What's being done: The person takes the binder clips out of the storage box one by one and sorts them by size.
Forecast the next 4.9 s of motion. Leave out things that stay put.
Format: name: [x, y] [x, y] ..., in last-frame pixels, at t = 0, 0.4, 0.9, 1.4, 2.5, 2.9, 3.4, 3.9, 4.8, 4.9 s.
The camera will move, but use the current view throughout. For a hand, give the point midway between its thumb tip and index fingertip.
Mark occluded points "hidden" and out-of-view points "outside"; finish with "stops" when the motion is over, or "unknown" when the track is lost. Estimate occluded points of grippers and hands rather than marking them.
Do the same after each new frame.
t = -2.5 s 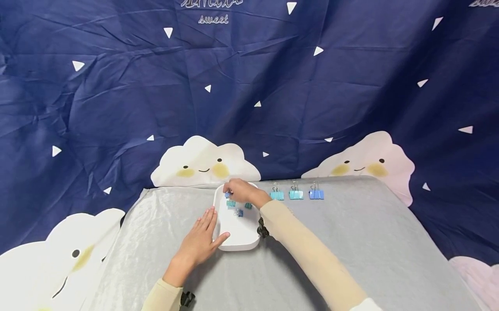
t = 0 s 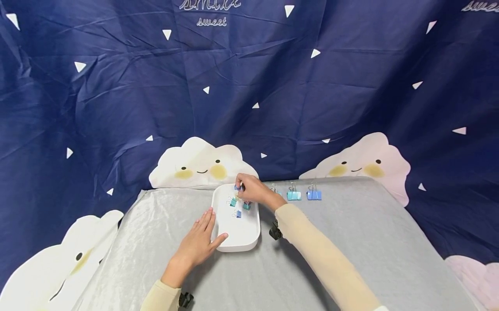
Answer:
medium blue binder clip: [238, 187] [242, 187] [250, 185] [261, 188] [275, 208] stops
right hand: [245, 190] [245, 188] [255, 187] [265, 188] [285, 206] stops

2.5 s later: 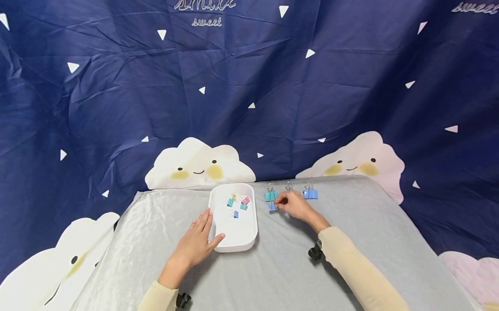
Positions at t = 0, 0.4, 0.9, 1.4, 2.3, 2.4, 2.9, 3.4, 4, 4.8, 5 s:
right hand: [282, 205] [283, 209] [282, 210] [283, 210] [282, 207] [282, 207] [283, 205] [268, 195] [235, 193] [235, 206] [237, 204]

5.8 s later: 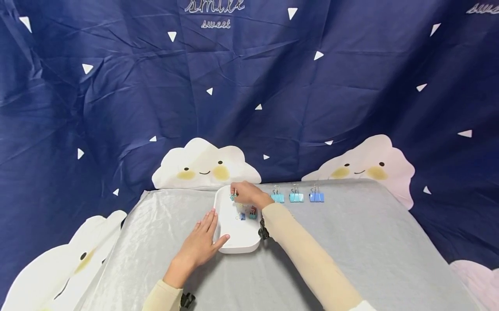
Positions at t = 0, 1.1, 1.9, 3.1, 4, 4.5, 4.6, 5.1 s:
medium teal binder clip: [232, 197] [238, 197] [261, 197] [292, 205] [299, 209] stops
right hand: [241, 197] [246, 195] [269, 194] [301, 204] [308, 209] stops

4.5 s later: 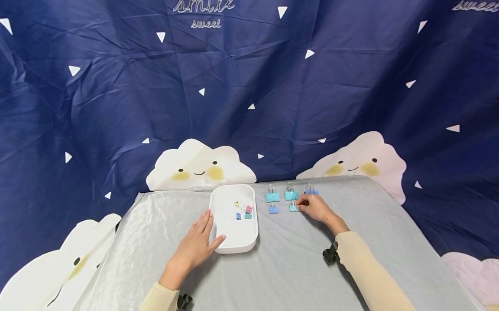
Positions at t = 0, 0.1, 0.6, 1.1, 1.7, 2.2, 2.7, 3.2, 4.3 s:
right hand: [303, 206] [302, 207] [303, 203] [291, 194] [255, 192] [242, 198] [249, 212] [251, 212] [249, 200]

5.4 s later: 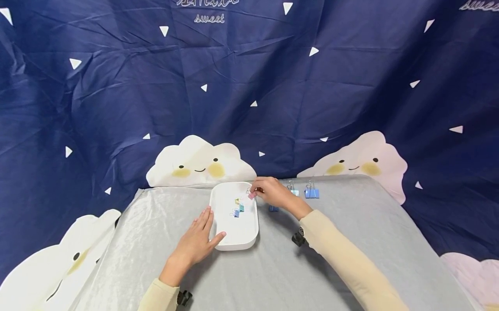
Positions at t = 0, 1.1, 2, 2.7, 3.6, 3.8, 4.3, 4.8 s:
pink binder clip: [252, 195] [291, 194] [315, 203] stops
right hand: [258, 192] [299, 192] [323, 201] [324, 203] [325, 203] [326, 201] [300, 189] [257, 192]

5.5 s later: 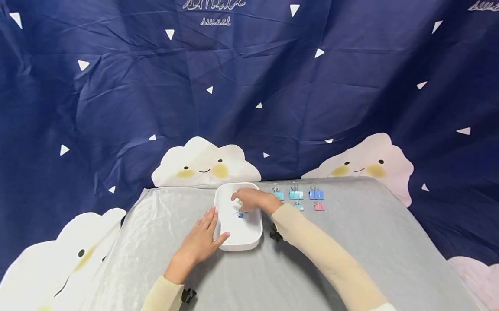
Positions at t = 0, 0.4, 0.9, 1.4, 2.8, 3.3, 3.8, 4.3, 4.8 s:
small yellow binder clip: [240, 203] [243, 207] [245, 205] [246, 204] [252, 198] [265, 200] [276, 205] [278, 217] [280, 223]
right hand: [243, 205] [253, 209] [251, 204] [250, 201] [258, 196] [272, 198] [283, 202] [287, 214] [289, 221]

